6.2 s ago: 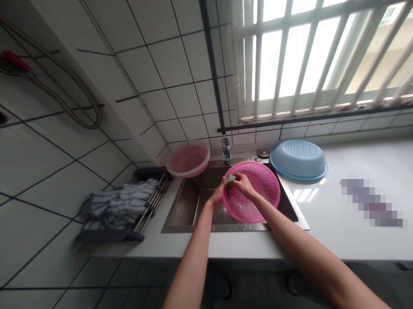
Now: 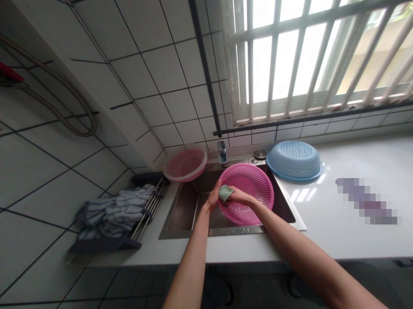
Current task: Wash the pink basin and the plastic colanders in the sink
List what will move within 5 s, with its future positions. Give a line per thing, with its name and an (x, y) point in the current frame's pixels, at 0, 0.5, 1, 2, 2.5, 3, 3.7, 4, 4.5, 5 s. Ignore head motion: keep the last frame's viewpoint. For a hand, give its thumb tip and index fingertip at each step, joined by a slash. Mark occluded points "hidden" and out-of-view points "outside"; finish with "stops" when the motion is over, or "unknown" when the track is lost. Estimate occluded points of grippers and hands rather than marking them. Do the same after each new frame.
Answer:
pink plastic colander: (245, 195) (240, 187) (246, 194) (247, 194) (244, 192) (247, 193) (244, 192) (248, 194) stops
green dishcloth: (225, 193) (226, 190) (227, 188) (234, 177) (223, 193) (227, 188) (226, 192) (230, 183) (232, 181) (234, 179)
right hand: (221, 195)/(223, 195) (221, 191)/(222, 192) (226, 191)/(224, 189) (237, 180)/(234, 175) (221, 194)/(221, 196) (224, 187)/(225, 190) (222, 190)/(221, 191) (226, 184)/(224, 184) (232, 179)/(230, 178) (234, 174)/(233, 176)

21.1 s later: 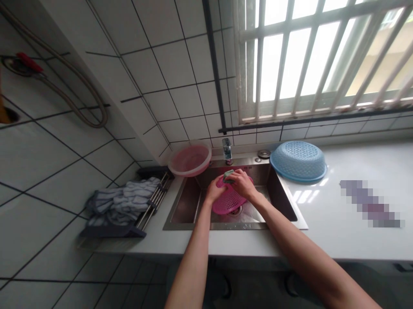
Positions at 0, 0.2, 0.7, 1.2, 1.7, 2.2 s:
pink plastic colander: (229, 194) (230, 196) (244, 198) (229, 191) (237, 195) (233, 190)
green dishcloth: (228, 176) (236, 177) (252, 176) (238, 185) (247, 171) (241, 173)
left hand: (227, 188)/(226, 176) (226, 189)/(225, 177) (233, 179)/(230, 179) (221, 179)/(219, 180) (226, 176)/(227, 185) (222, 173)/(222, 185)
right hand: (230, 184)/(224, 181) (236, 183)/(234, 179) (249, 178)/(250, 177) (239, 180)/(237, 182) (249, 171)/(242, 173) (234, 185)/(229, 177)

